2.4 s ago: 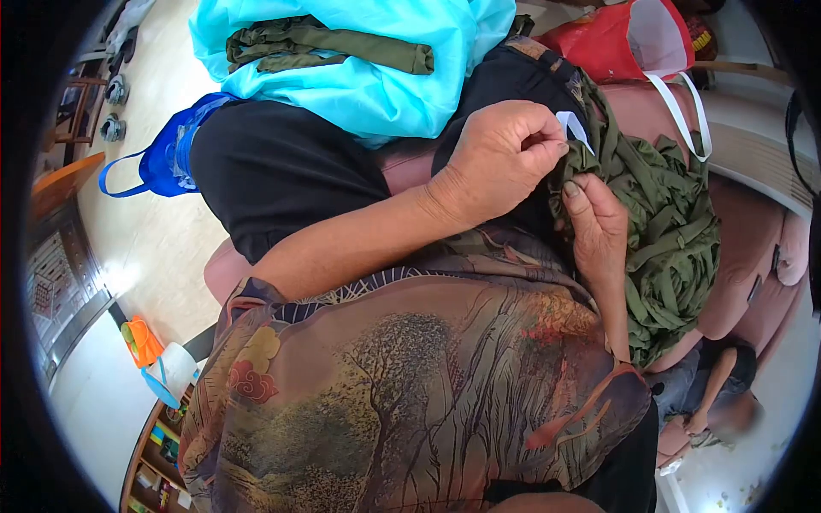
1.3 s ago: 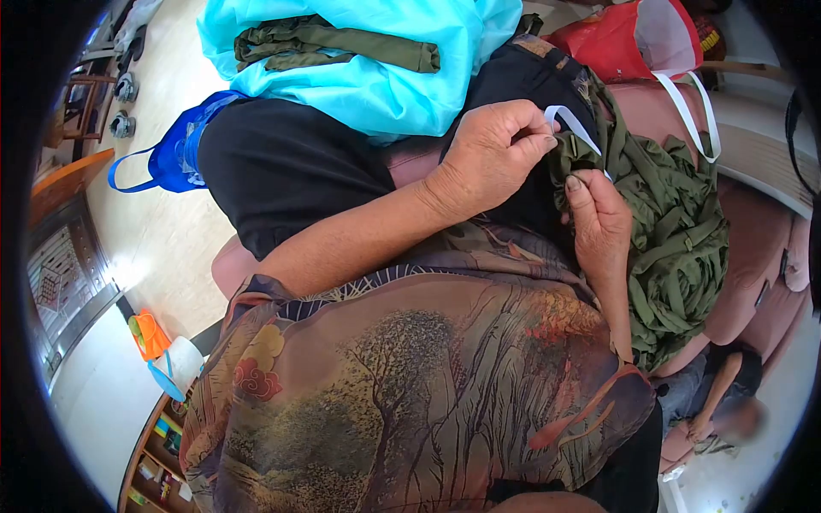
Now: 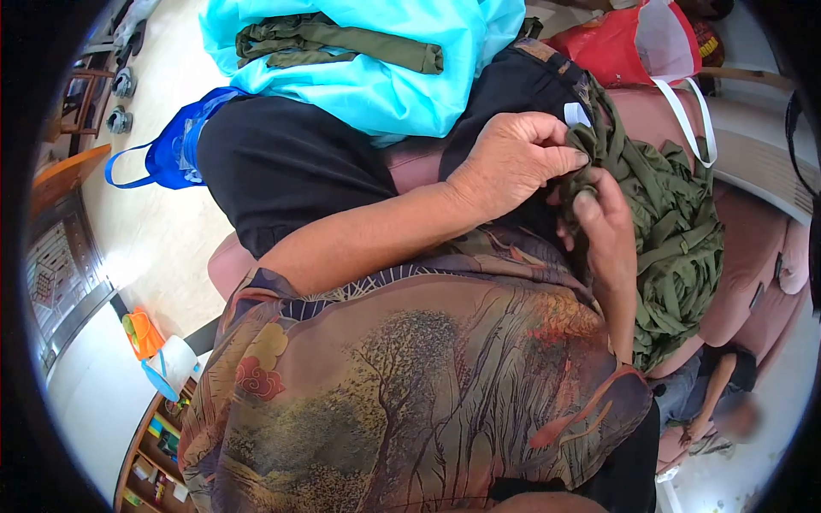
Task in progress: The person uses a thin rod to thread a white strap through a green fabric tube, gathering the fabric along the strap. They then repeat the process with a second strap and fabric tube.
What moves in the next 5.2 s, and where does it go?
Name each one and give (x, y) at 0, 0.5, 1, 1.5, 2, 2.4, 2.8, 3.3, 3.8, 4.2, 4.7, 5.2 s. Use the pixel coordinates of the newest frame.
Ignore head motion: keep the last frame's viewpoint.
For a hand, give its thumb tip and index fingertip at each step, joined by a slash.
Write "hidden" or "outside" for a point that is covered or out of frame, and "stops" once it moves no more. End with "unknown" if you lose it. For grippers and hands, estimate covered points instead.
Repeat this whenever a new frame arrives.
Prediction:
thin metal rod: hidden hidden hidden hidden hidden hidden hidden hidden hidden (627, 160) (623, 144) (520, 22)
white strap: (576, 114) (608, 109) (625, 78) (650, 29) (602, 28) (630, 144) stops
green fabric tube: (581, 167) (595, 167) (576, 124) (630, 135) (611, 140) (612, 189) (634, 219) (629, 217) (609, 218) (611, 202) (600, 173) (573, 143)
left hand: (581, 154)/(573, 161) (594, 166)/(584, 170) (564, 70)/(557, 86) (640, 84)/(627, 93) (614, 91)/(600, 99) (602, 199)/(595, 196) (649, 167)/(661, 164) (635, 176)/(633, 183) (613, 168)/(609, 176) (607, 171)/(616, 166) (625, 128)/(622, 133) outside
right hand: (580, 189)/(566, 175) (572, 218)/(566, 206) (590, 223)/(602, 215) (625, 186)/(643, 154) (614, 216)/(625, 198) (613, 214)/(609, 192) (645, 233)/(630, 219) (637, 235)/(633, 219) (631, 234)/(633, 219) (623, 212)/(623, 203) (604, 188)/(601, 191) (596, 233)/(599, 226)

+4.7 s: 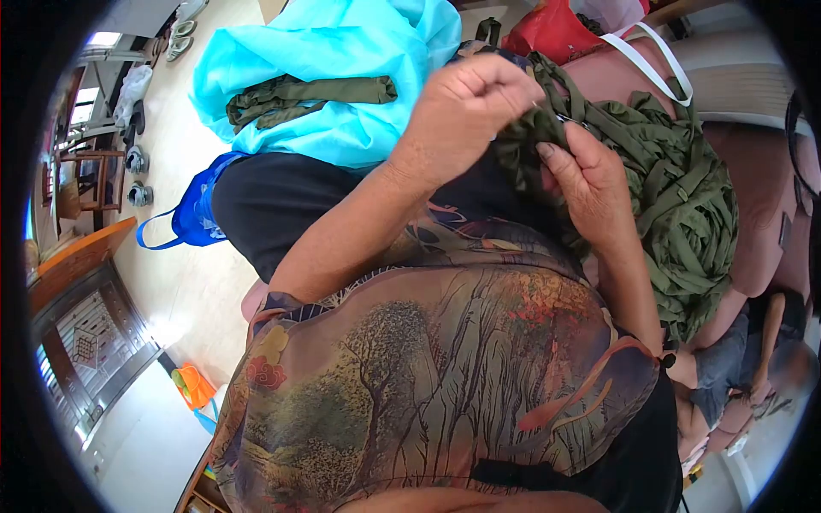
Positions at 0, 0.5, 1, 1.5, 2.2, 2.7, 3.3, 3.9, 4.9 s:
thin metal rod: (535, 103) (416, 36) (452, 65) (447, 59) (425, 43) (445, 63) (450, 90) (427, 91) hidden
white strap: (489, 97) (489, 97) (489, 97) (489, 97) (489, 97) (451, 86) (483, 108) (563, 123) (531, 155)
green fabric tube: (529, 139) (505, 121) (519, 160) (492, 112) (478, 97) (481, 122) (510, 151) (560, 162) (595, 154)
left hand: (528, 86)/(532, 93) (379, 10)/(387, 16) outside outside outside outside (398, 23)/(401, 25) (529, 142)/(542, 128) (520, 118)/(522, 115)
right hand: (543, 153)/(544, 157) (552, 199)/(559, 193) (555, 217)/(569, 172) (507, 159)/(519, 165) (491, 151)/(501, 153) (473, 157)/(498, 150) (524, 174)/(513, 173) (568, 159)/(547, 157) (643, 166)/(633, 175)

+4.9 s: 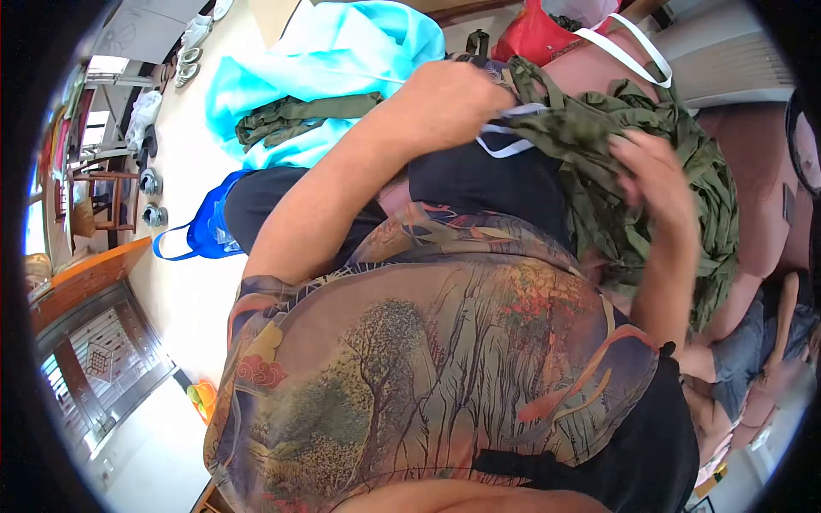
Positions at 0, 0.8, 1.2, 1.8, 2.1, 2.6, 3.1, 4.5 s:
white strap: (505, 144) (486, 145) (489, 109) (515, 119) (466, 113) (483, 100) (501, 124) (515, 132)
green fabric tube: (571, 139) (540, 104) (516, 82) (528, 106) (524, 90) (542, 121) (526, 100) (542, 131)
left hand: (496, 114)/(498, 112) (515, 116)/(529, 90) (473, 56)/(461, 41) (527, 94)/(517, 82) (477, 50)/(479, 46) (471, 105)/(478, 83) (477, 102)/(478, 91) (523, 139)/(520, 126)
right hand: (619, 145)/(612, 156) (531, 121)/(537, 106) (556, 98)/(549, 109) (537, 128)/(538, 63) (572, 125)/(564, 116) (578, 147)/(582, 137) (498, 109)/(496, 82) (526, 156)/(539, 90)

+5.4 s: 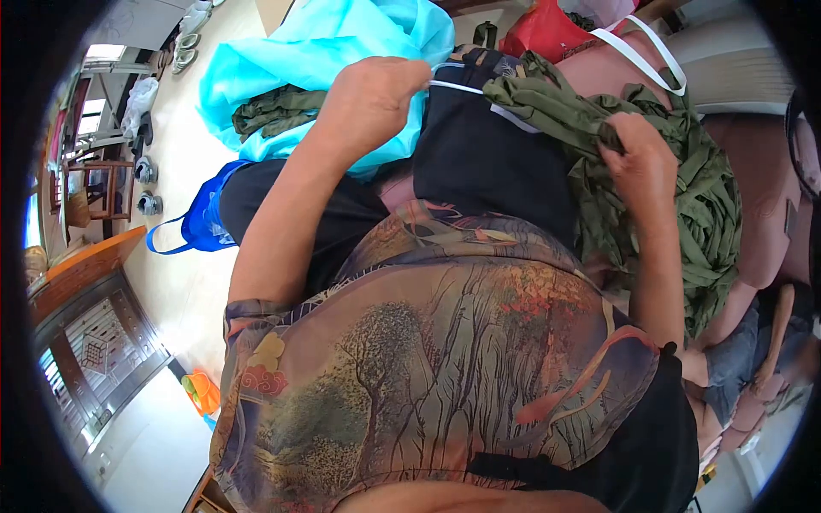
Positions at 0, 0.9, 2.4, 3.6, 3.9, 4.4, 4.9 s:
white strap: (459, 87) (450, 102) (522, 132) (507, 177) (507, 177) (507, 177) (546, 96)
green fabric tube: (558, 109) (564, 151) (586, 134) (554, 112) (543, 130) (543, 108) (596, 93)
left hand: (413, 84)/(422, 80) (535, 150)/(531, 144) (502, 133)/(489, 129) (555, 150)/(549, 101) (546, 149)/(548, 100) (529, 91)/(524, 80) (537, 127)/(532, 100)
right hand: (610, 145)/(614, 121) (570, 151)/(555, 111) (613, 144)/(615, 117) (576, 130)/(578, 94) (567, 137)/(555, 114) (559, 143)/(559, 130) (602, 89)/(595, 89)

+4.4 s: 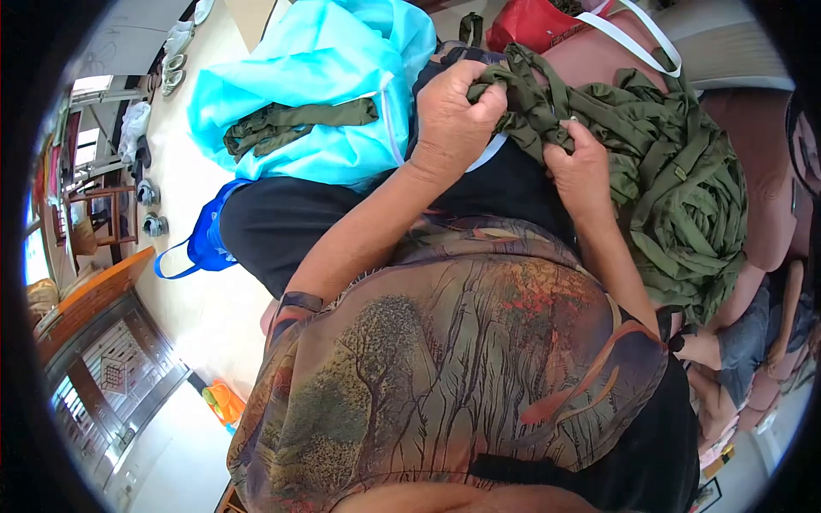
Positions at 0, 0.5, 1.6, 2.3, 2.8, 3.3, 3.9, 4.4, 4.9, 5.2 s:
white strap: (488, 154) (526, 98) (484, 140) (484, 140) (484, 140) (563, 126) (477, 121) (480, 116) (487, 131) (554, 165)
green fabric tube: (526, 109) (580, 87) (588, 91) (534, 63) (616, 106) (638, 132) (566, 147) (539, 112) (613, 185) (596, 179)
left hand: (508, 94)/(502, 82) (520, 131)/(512, 103) (570, 103)/(576, 65) (521, 36)/(534, 28) (582, 110)/(575, 79) (538, 112)/(532, 110) (429, 103)/(423, 100) (417, 112)/(411, 105) (362, 108)/(366, 103) (529, 184)/(537, 148)
right hand: (546, 143)/(546, 129) (587, 83)/(580, 83) (602, 107)/(600, 53) (591, 115)/(577, 106) (623, 104)/(625, 83) (679, 150)/(683, 135) (603, 174)/(608, 141) (537, 128)/(539, 116) (608, 191)/(608, 167) (578, 189)/(596, 151)

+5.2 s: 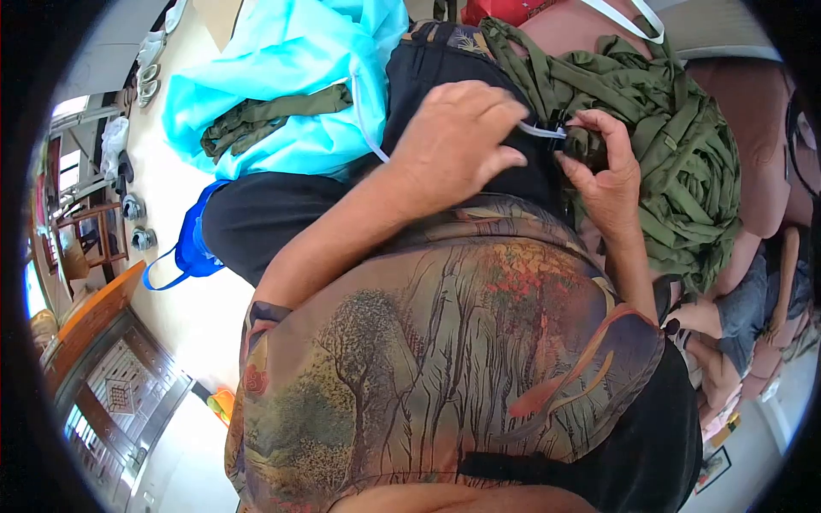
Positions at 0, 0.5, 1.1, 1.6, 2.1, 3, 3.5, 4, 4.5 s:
thin metal rod: (355, 92) (355, 92) (341, 88) (336, 121) (333, 92) (692, 129) (698, 177) (717, 185) (746, 172)
white strap: (539, 131) (540, 151) (461, 156) (473, 169) (454, 174) (586, 205) (616, 206) (619, 201) (602, 237)
green fabric tube: (584, 145) (593, 161) (601, 240) hidden hidden hidden hidden hidden hidden
green fabric tube: hidden hidden (515, 65) (515, 65) (515, 65) (515, 65) (536, 92) (629, 30) (632, 223)
left hand: (513, 153)/(519, 115) (494, 156)/(497, 153) (350, 87)/(341, 86) (317, 121)/(320, 113) (318, 101)/(325, 86) (546, 120)/(561, 89) (539, 53)/(555, 51) unknown
right hand: (565, 157)/(582, 115) (592, 173)/(597, 152) (610, 252)/(615, 229) (585, 219)/(587, 200) (583, 210)/(585, 194) (665, 176)/(649, 168) (680, 216)/(665, 211) (694, 221)/(679, 211) (709, 197)/(702, 178)

